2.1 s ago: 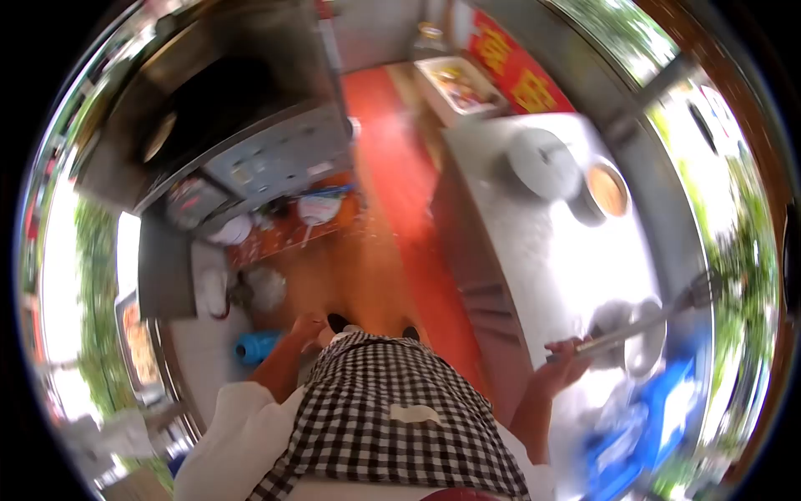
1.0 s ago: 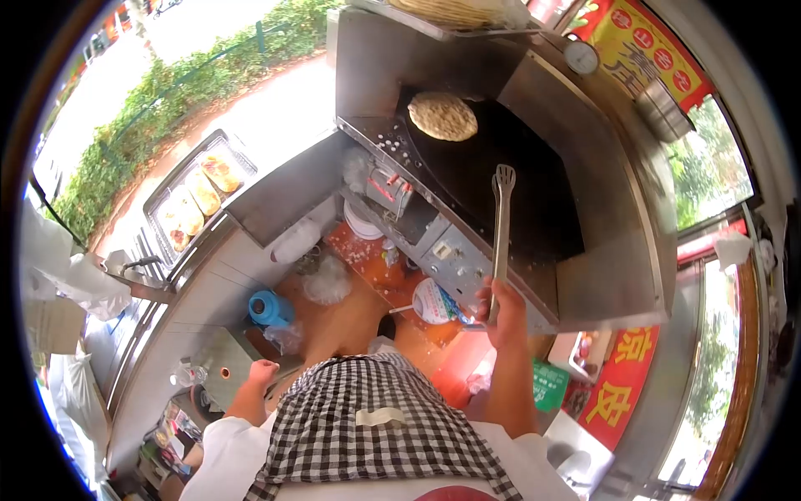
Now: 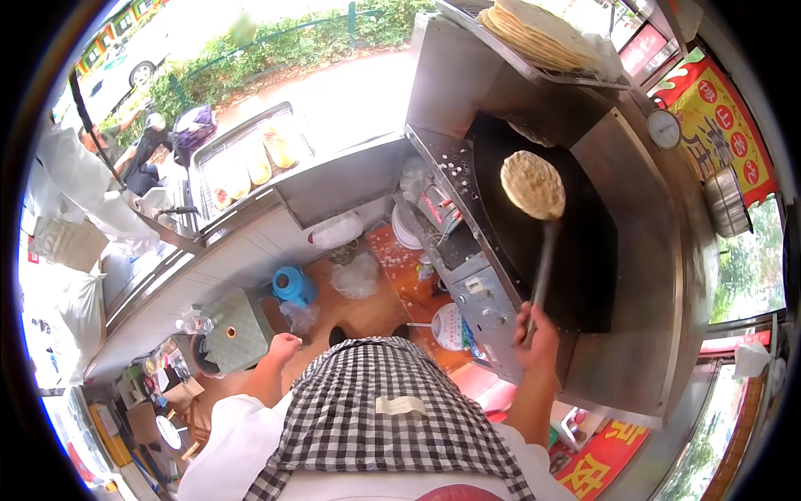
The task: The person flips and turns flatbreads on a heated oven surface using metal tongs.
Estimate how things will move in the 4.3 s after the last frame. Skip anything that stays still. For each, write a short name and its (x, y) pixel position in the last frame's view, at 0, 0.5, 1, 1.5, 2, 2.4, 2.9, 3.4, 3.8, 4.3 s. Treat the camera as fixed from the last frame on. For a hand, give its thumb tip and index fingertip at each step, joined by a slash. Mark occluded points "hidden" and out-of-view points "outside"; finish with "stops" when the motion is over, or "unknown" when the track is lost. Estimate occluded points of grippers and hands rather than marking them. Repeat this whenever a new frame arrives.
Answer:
metal tongs: (543, 269) (512, 259) (503, 246) (498, 252) (509, 258) (513, 263) (503, 263) (492, 266) (472, 266) (537, 289)
round flatbread: (533, 184) (502, 176) (499, 166) (509, 176) (534, 190) (539, 195) (528, 195) (530, 201) (533, 210) (533, 210)
left hand: (300, 341)/(298, 344) (285, 337)/(283, 339) (284, 347)/(282, 350) (294, 335)/(292, 337) stops
right hand: (536, 305)/(526, 306) (507, 294)/(497, 297) (499, 284)/(489, 286) (491, 290)/(480, 291) (495, 296)/(486, 295) (493, 301)/(484, 299) (486, 305)/(475, 303) (476, 311)/(466, 308) (465, 320)/(453, 319) (510, 326)/(500, 320)

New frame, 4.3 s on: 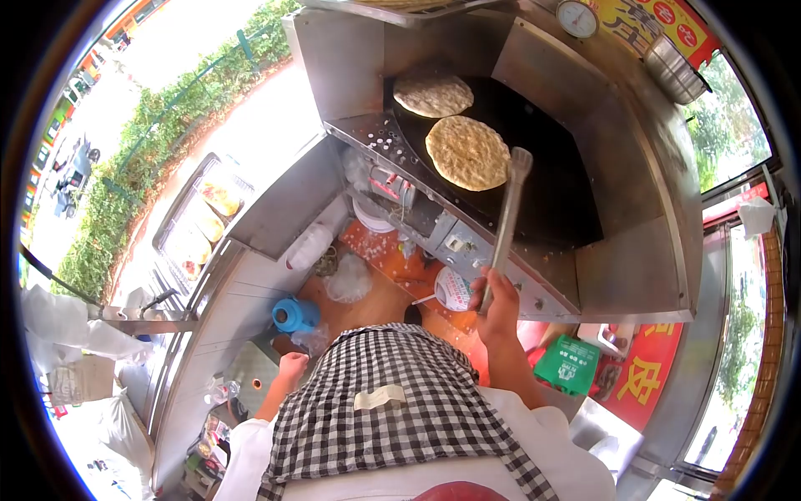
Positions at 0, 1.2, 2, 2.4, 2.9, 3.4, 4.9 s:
metal tongs: (507, 225) (495, 229) (536, 225) (536, 224) (522, 243) (538, 253) (586, 71)
round flatbread: (468, 153) (486, 159) (540, 152) (539, 154) (502, 170) (524, 185) outside
left hand: (308, 356)/(307, 359) (320, 349)/(319, 352) (326, 345)/(324, 346) (325, 345)/(323, 347) (324, 342)/(322, 344) (325, 334)/(323, 336) (320, 346)/(319, 348)
right hand: (494, 273)/(482, 271) (497, 271)/(485, 273) (545, 279)/(529, 274) (544, 280)/(528, 276) (531, 289)/(516, 288) (532, 301)/(522, 298) (587, 156)/(585, 151)

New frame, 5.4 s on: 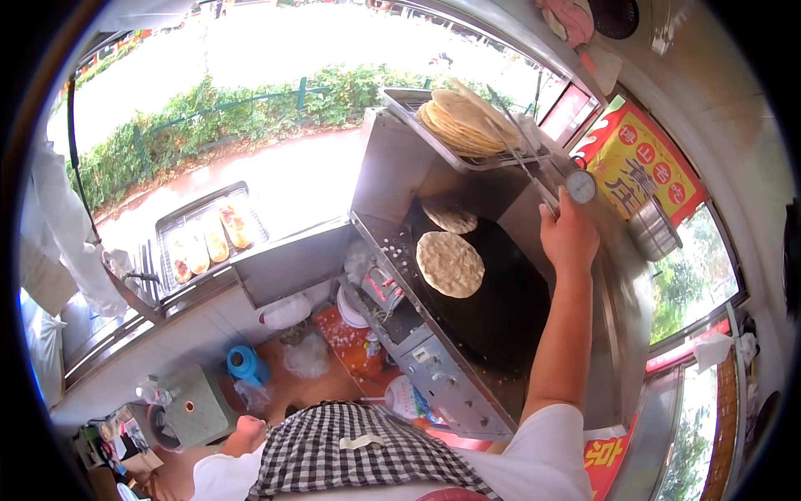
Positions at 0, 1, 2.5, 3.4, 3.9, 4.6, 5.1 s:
metal tongs: (526, 160) (543, 207) (528, 207) (527, 317) (508, 375) (505, 368) (488, 367)
round flatbread: (449, 264) (449, 264) (449, 264) (449, 264) (449, 264) (514, 319) (514, 323)
left hand: (264, 423)/(262, 425) (265, 409)/(262, 411) (266, 401)/(264, 404) (264, 409)/(262, 410) (270, 388)/(268, 390) (266, 398)/(264, 400) (264, 391)/(261, 392)
right hand: (548, 209)/(564, 192) (562, 276)/(580, 259) (535, 265)/(555, 252) (520, 362)/(507, 360) (511, 414)/(499, 414) (500, 399)/(490, 397) (479, 396)/(470, 395)

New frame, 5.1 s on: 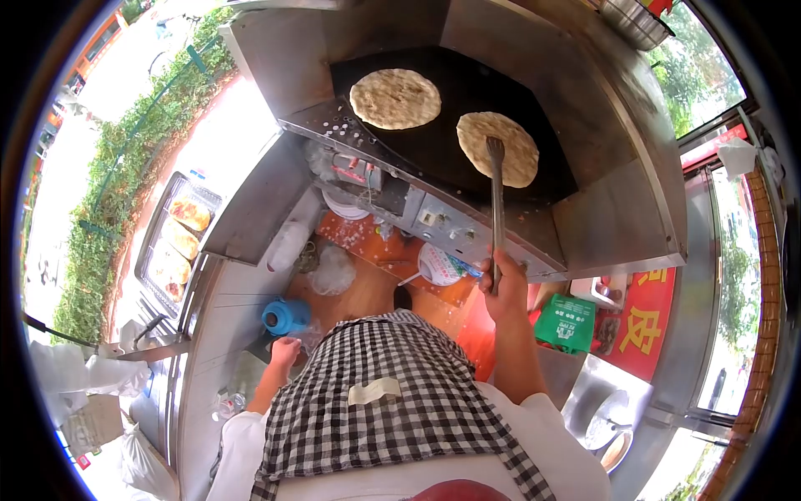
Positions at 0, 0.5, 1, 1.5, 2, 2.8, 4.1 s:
metal tongs: (497, 210) (486, 212) (452, 199) (444, 165) (465, 167) (441, 177) (452, 222)
round flatbread: (396, 99) (396, 99) (396, 99) (403, 109) (439, 107) (388, 117) (459, 140)
right hand: (501, 250)/(490, 251) (480, 254)/(470, 253) (457, 243)/(447, 245) (455, 202)/(448, 206) (469, 204)/(459, 207) (452, 217)/(443, 219) (446, 273)/(434, 270)

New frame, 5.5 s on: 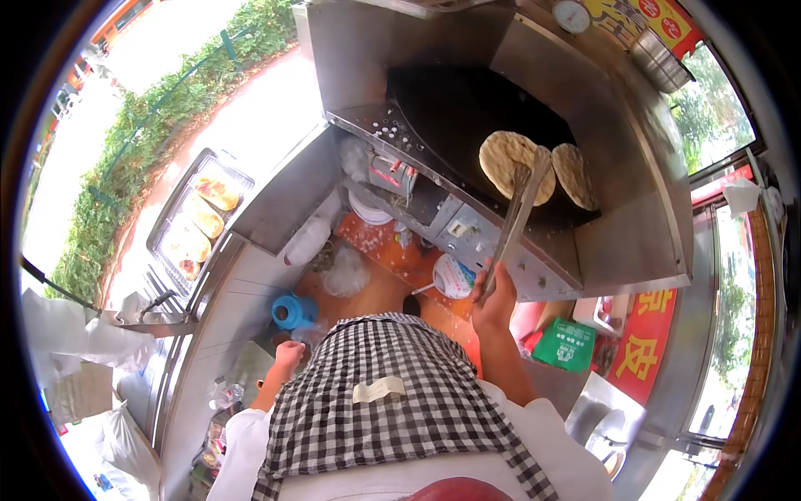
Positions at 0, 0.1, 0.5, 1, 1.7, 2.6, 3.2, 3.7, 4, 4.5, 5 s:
metal tongs: (513, 223) (511, 221) (494, 199) (456, 189) (427, 200) (499, 235) (462, 314) (408, 383) (394, 374) (427, 305) (418, 250)
left hand: (304, 346)/(303, 349) (304, 346)/(303, 348) (305, 351)/(304, 355) (305, 371)/(304, 372) (310, 390)/(309, 393) (352, 410)/(349, 412) (326, 422)/(325, 423) (321, 458)/(320, 457) (319, 451)/(317, 453) (321, 441)/(319, 440) (317, 411)/(317, 413)
right hand: (503, 264)/(488, 263) (502, 262)/(487, 261) (493, 246)/(477, 247) (462, 248)/(445, 250) (440, 273)/(424, 269) (506, 305)/(492, 303) (470, 383)/(470, 389) (434, 435)/(437, 427) (428, 426)/(428, 417) (448, 373)/(450, 360) (446, 324)/(449, 320)

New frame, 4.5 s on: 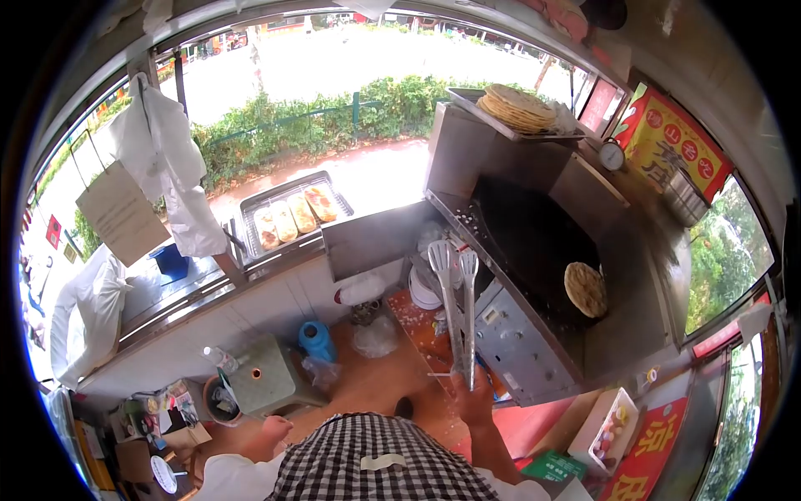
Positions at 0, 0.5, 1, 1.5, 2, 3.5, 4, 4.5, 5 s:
metal tongs: (459, 313) (466, 275) (458, 255) (445, 249) (419, 256) (355, 290) (359, 293) (363, 295) (354, 296)
left hand: (292, 428)/(290, 428) (303, 408)/(301, 411) (309, 403)/(306, 406) (317, 412)/(315, 414) (320, 429)/(318, 435) (296, 442)/(295, 445) stops
right hand: (455, 376)/(459, 371) (468, 335)/(470, 335) (466, 310)/(466, 314) (458, 304)/(458, 310) (440, 305)/(439, 309) (378, 348)/(380, 348) (384, 352)/(387, 353) (389, 353)/(392, 355) (381, 353)/(383, 354)

